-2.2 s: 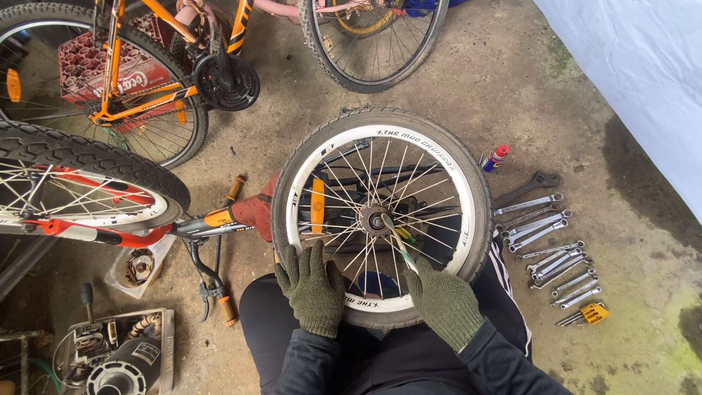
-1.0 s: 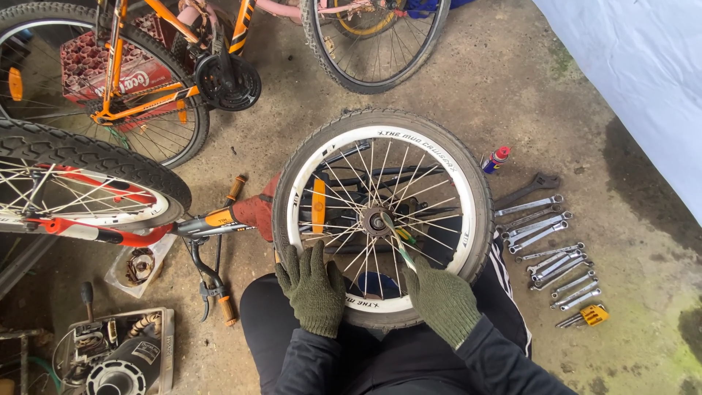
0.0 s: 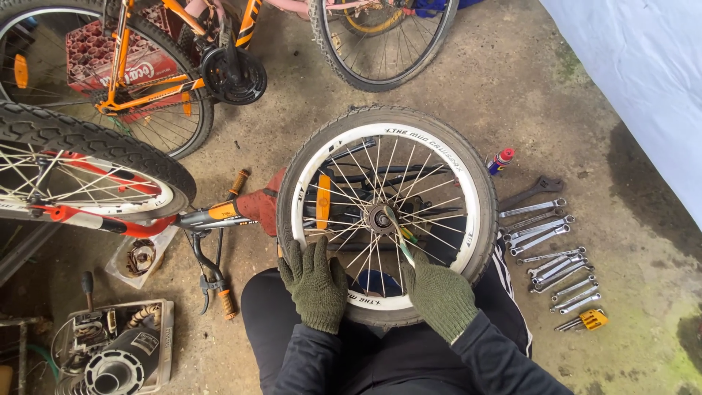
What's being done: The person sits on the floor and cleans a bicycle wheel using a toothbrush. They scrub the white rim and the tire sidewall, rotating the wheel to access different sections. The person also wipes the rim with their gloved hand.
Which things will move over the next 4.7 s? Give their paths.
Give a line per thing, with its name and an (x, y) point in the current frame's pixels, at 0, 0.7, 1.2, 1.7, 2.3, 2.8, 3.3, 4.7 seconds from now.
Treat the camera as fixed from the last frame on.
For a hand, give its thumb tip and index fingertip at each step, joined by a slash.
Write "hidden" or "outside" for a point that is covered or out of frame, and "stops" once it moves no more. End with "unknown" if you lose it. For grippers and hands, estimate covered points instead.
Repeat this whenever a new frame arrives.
green and white toothbrush: (399, 236) (401, 241) (401, 238) (402, 236) (402, 237) (404, 241) (404, 241) (409, 249)
right hand: (406, 269)/(422, 256) (408, 276)/(423, 260) (405, 272)/(421, 258) (412, 267)/(424, 242) (411, 268)/(412, 233) (410, 275)/(411, 235) (411, 276)/(411, 236) (415, 286)/(415, 247)

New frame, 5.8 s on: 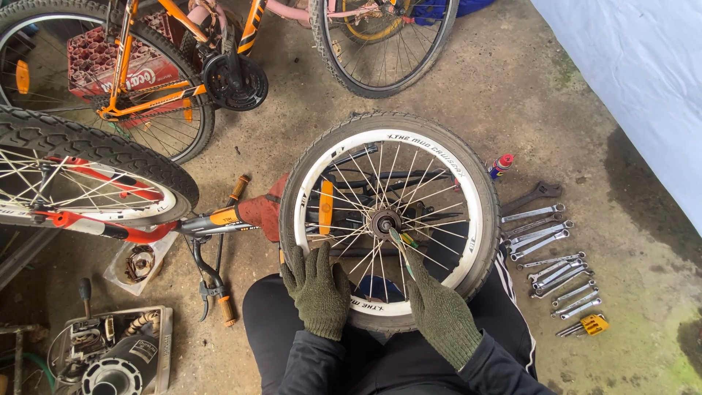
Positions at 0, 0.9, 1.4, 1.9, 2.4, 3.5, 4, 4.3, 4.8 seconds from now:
green and white toothbrush: (405, 255) (404, 257) (405, 259) (405, 259) (402, 256) (392, 242) (390, 237) (405, 252) (400, 247)
right hand: (409, 290)/(413, 257) (407, 293)/(409, 249) (413, 291)/(412, 255) (414, 287)/(414, 248) (410, 278)/(415, 264) (402, 265)/(408, 245) (397, 258)/(408, 244) (416, 273)/(423, 264) (412, 267)/(425, 266)

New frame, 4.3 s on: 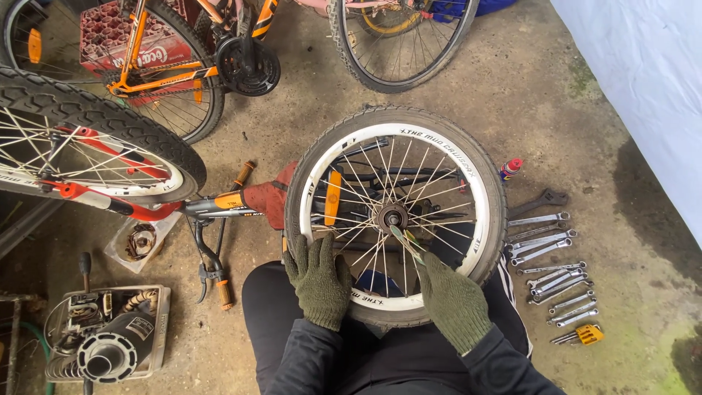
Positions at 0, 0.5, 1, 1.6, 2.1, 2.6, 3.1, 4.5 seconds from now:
green and white toothbrush: (411, 249) (406, 244) (399, 235) (405, 240) (407, 242) (412, 221) (420, 210) (412, 239)
right hand: (420, 270)/(429, 262) (417, 264)/(430, 264) (409, 253)/(421, 252) (415, 263)/(430, 265) (420, 264)/(433, 264) (425, 233)/(436, 237) (430, 242)/(436, 220) (420, 275)/(422, 259)

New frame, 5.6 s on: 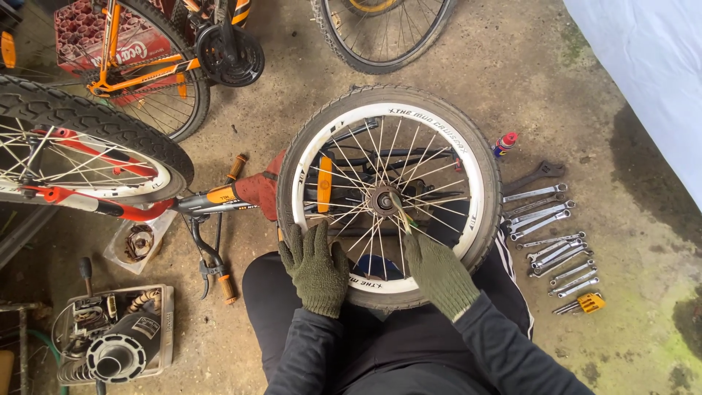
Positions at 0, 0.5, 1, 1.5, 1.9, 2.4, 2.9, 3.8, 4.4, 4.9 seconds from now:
green and white toothbrush: (404, 219) (405, 222) (407, 223) (407, 222) (406, 223) (405, 164) (374, 126) (418, 121) (464, 143) (467, 148)
right hand: (413, 253)/(412, 235) (411, 245)/(423, 255) (422, 257)/(419, 238) (418, 252)/(419, 239) (417, 257)/(415, 239) (421, 177)/(430, 188) (390, 141)/(393, 131) (429, 135)/(439, 136) (475, 153)/(486, 157) (480, 157)/(492, 160)

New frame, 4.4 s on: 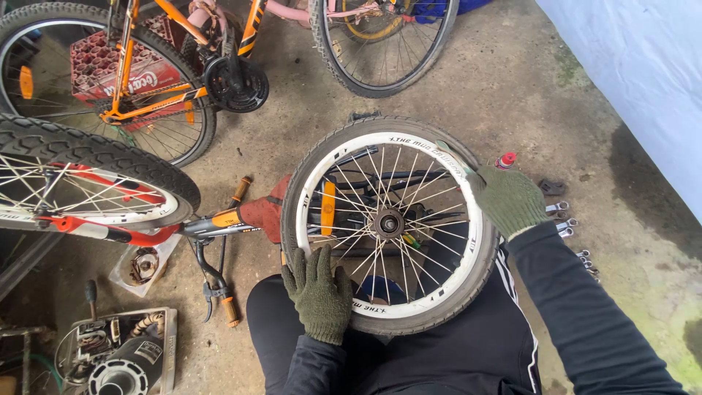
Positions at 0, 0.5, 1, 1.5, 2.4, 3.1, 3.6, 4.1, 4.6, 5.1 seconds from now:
white-rimmed bicycle wheel with sprocket: (388, 224) (387, 223) (388, 222) (389, 222) (388, 221) (388, 221) (391, 221) (392, 221) (398, 221) (406, 219)
green and white toothbrush: (462, 163) (464, 169) (477, 180) (504, 238) (493, 216) (490, 217) (436, 161) (383, 151) (323, 210) (335, 254)
left hand: (341, 271)/(326, 246) (340, 270)/(326, 245) (342, 271)/(329, 246) (344, 269)/(329, 247) (343, 270)/(329, 248) (345, 270)/(330, 247) (346, 269)/(330, 244) (344, 267)/(330, 243) (315, 263)/(289, 255) (313, 255)/(296, 249)
right hand: (473, 174)/(484, 177) (478, 178)/(490, 181) (487, 195)/(502, 206) (511, 257)/(526, 271) (496, 228)/(508, 250) (491, 235)/(503, 250) (433, 182)/(441, 190) (389, 178)/(399, 182) (339, 236)/(344, 227) (346, 279)/(364, 270)

